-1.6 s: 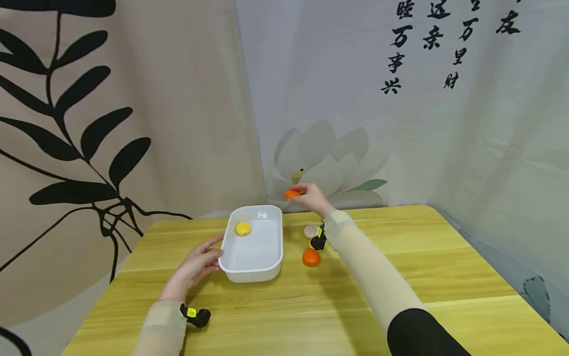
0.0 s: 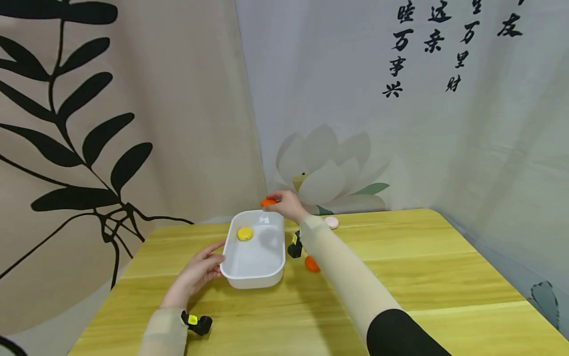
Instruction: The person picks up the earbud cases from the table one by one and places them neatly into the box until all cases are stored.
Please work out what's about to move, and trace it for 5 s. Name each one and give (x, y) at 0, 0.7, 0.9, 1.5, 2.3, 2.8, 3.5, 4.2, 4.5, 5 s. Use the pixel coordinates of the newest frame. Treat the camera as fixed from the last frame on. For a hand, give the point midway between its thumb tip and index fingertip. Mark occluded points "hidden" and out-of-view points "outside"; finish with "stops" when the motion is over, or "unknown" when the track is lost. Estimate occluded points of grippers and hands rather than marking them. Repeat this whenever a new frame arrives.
orange earbud case: (269, 203) (263, 202) (262, 202) (260, 206) (257, 212) (257, 215) (257, 219) (244, 245) stops
right hand: (260, 203) (254, 203) (254, 203) (251, 207) (249, 213) (249, 217) (249, 221) (250, 221) (252, 218) (280, 202)

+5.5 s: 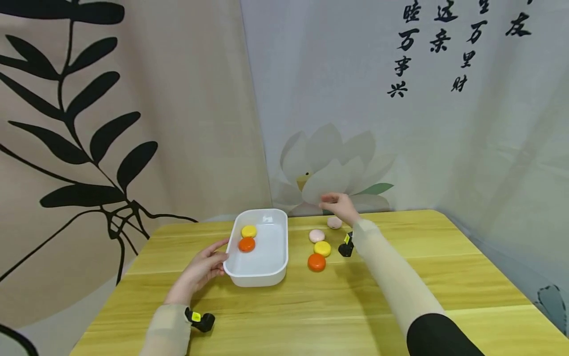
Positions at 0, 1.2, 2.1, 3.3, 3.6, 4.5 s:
pale pink earbud case: (334, 222) (334, 222) (335, 221) (342, 208) (343, 204) (347, 195)
right hand: (315, 201) (327, 217) (327, 219) (333, 208) (334, 204) (337, 194)

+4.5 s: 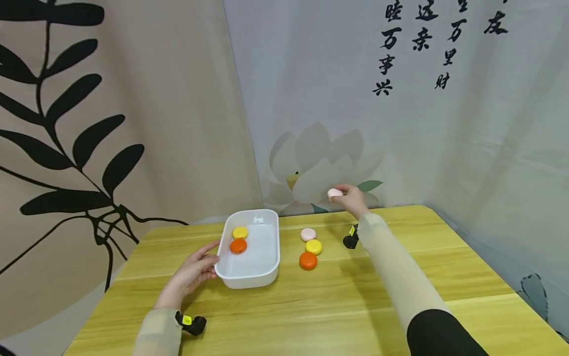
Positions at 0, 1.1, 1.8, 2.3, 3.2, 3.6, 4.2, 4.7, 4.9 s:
pale pink earbud case: (335, 193) (329, 188) (323, 188) (320, 188) (311, 187) (309, 185) (306, 184) (301, 184) (299, 184)
right hand: (327, 193) (320, 188) (315, 189) (312, 189) (304, 188) (301, 186) (297, 185) (292, 185) (290, 186)

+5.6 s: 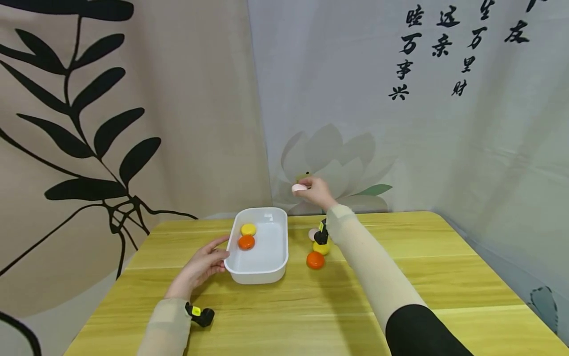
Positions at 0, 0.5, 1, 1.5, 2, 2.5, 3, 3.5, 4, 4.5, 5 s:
pale pink earbud case: (300, 188) (294, 189) (289, 190) (283, 193) (276, 195) (269, 200) (264, 204) (261, 211) (258, 219) (258, 227) (263, 238)
right hand: (291, 187) (286, 190) (281, 191) (274, 192) (268, 195) (260, 201) (256, 205) (253, 212) (250, 220) (250, 227) (251, 220)

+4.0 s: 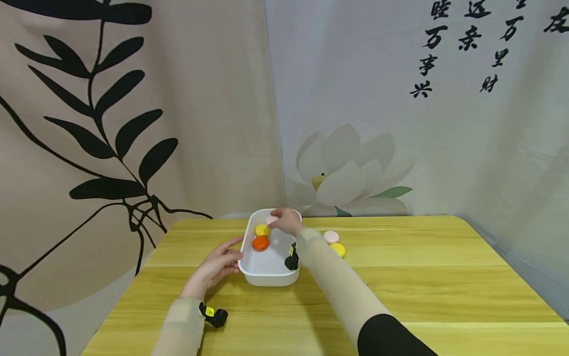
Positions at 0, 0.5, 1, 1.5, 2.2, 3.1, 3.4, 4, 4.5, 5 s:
pale pink earbud case: (272, 220) (272, 228) (277, 239) stops
right hand: (264, 220) (264, 227) (265, 221) (294, 206) (326, 239) (326, 252) (324, 257) stops

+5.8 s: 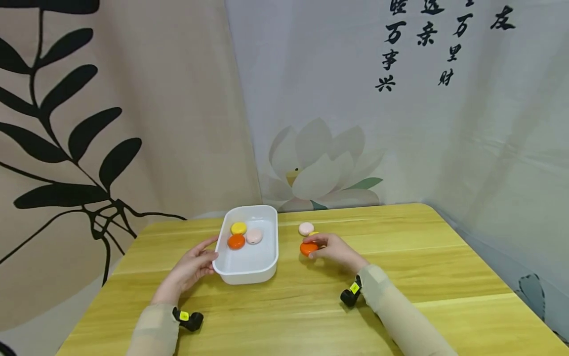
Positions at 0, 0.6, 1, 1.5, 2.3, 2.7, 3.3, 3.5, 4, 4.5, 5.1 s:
orange earbud case: (309, 248) (312, 239) (314, 235) (313, 230) (312, 221) (312, 218) (309, 214) (309, 212) (307, 207) (303, 203) (293, 200)
right hand: (300, 249) (304, 240) (305, 235) (305, 230) (304, 222) (303, 219) (300, 214) (301, 212) (299, 208) (294, 204) (284, 200)

